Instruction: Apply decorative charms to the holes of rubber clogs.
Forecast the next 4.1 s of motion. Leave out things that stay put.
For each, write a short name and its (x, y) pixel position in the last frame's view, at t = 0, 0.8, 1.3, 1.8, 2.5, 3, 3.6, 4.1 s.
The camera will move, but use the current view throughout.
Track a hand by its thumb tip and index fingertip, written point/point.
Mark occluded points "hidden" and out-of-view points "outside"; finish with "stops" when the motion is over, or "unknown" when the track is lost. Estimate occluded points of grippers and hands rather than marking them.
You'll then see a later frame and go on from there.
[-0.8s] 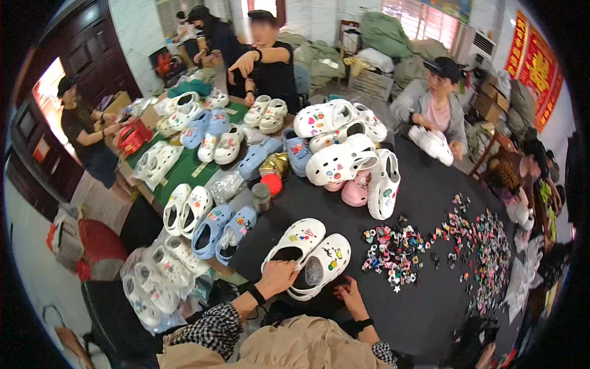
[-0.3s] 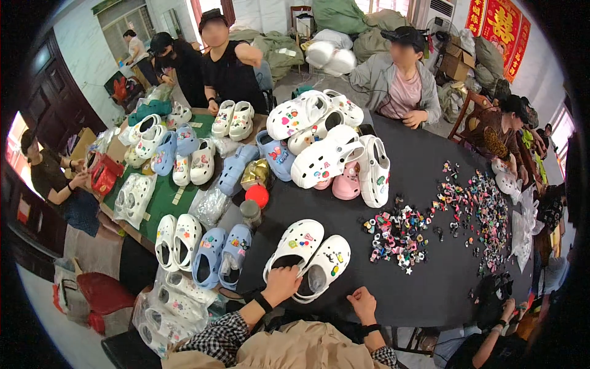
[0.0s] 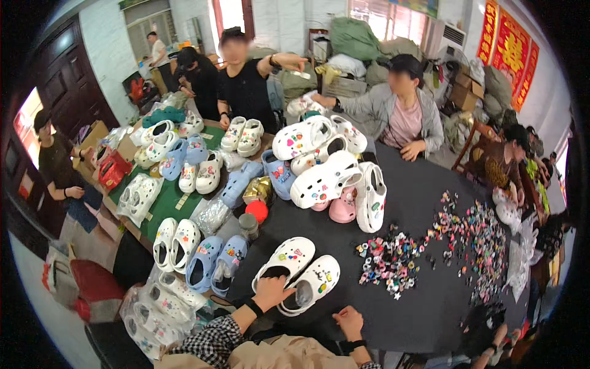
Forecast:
pair of white clogs with charms: (297, 274) (207, 280) (170, 204) (187, 189) (196, 190) (173, 181) (171, 207) hidden
left hand: (294, 289)/(282, 284) (211, 290)/(206, 298) (174, 214)/(179, 220) (196, 196)/(199, 207) (206, 200)/(201, 208) (172, 195)/(169, 198) (193, 210)/(194, 206) (215, 194)/(219, 189)
right hand: (334, 315)/(341, 316) (342, 308)/(344, 310) (348, 313)/(353, 314) (349, 319)/(358, 318) (348, 323)/(357, 322) (345, 320)/(354, 319) (342, 316)/(349, 316) (336, 309)/(340, 306)

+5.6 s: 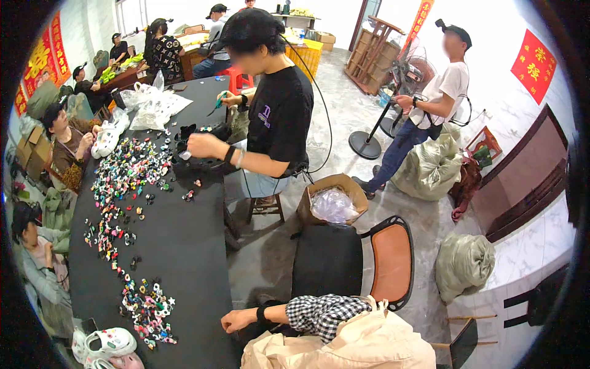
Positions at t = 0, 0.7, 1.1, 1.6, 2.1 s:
right hand: (229, 333)/(228, 330) (257, 316)/(256, 314) (271, 304)/(270, 302) (206, 286)/(204, 281) (166, 284)/(161, 279)

